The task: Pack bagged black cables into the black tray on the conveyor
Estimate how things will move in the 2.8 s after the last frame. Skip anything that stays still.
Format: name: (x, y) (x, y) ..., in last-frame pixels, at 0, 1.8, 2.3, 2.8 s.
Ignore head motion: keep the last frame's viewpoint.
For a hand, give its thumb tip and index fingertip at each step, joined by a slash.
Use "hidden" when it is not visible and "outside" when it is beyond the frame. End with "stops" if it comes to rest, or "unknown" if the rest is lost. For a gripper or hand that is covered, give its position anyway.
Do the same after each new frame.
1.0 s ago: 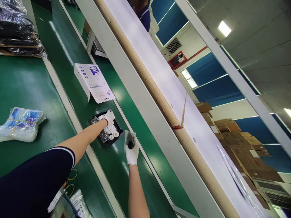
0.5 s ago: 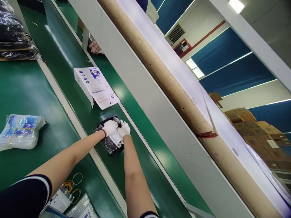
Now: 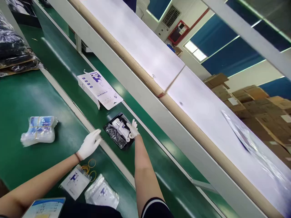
left hand: (100, 139)/(100, 131) outside outside outside
right hand: (128, 123)/(133, 120) outside outside outside

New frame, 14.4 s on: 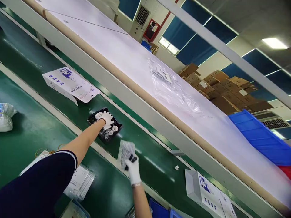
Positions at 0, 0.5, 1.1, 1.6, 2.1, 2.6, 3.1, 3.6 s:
black cable in bubble bag: (126, 154) (115, 120) (122, 125) (129, 133) stops
black cable in bubble bag: (133, 213) (133, 213) (133, 213) (133, 213) (136, 217) (138, 217) outside outside
bagged white manual: (104, 118) (107, 124) (119, 132) stops
bagged white manual: hidden hidden (72, 169) (72, 169) (71, 165) (67, 174) outside outside
left hand: (113, 122)/(111, 119) (113, 123)/(113, 122) (100, 155)/(104, 151) (73, 175)/(63, 163) (75, 172)/(62, 164) (73, 186)/(78, 174) outside outside
right hand: (126, 159)/(131, 152) (118, 120)/(119, 119) (123, 128)/(129, 125) outside/(112, 210) outside outside/(136, 214) outside outside

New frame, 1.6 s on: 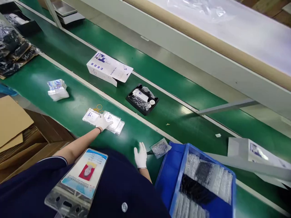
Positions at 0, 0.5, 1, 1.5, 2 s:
black cable in bubble bag: (160, 148) (159, 147) (161, 147) (142, 139) (144, 142)
bagged white manual: (110, 121) (108, 117) (108, 119) (139, 150) (143, 155)
left hand: (111, 121)/(103, 115) (112, 120)/(103, 116) (113, 123)/(114, 119) (141, 145)/(140, 142) (143, 149)/(142, 146)
right hand: (136, 147)/(141, 142) (153, 155)/(158, 149) (162, 150)/(159, 146) (140, 145)/(141, 141) (142, 148)/(144, 145)

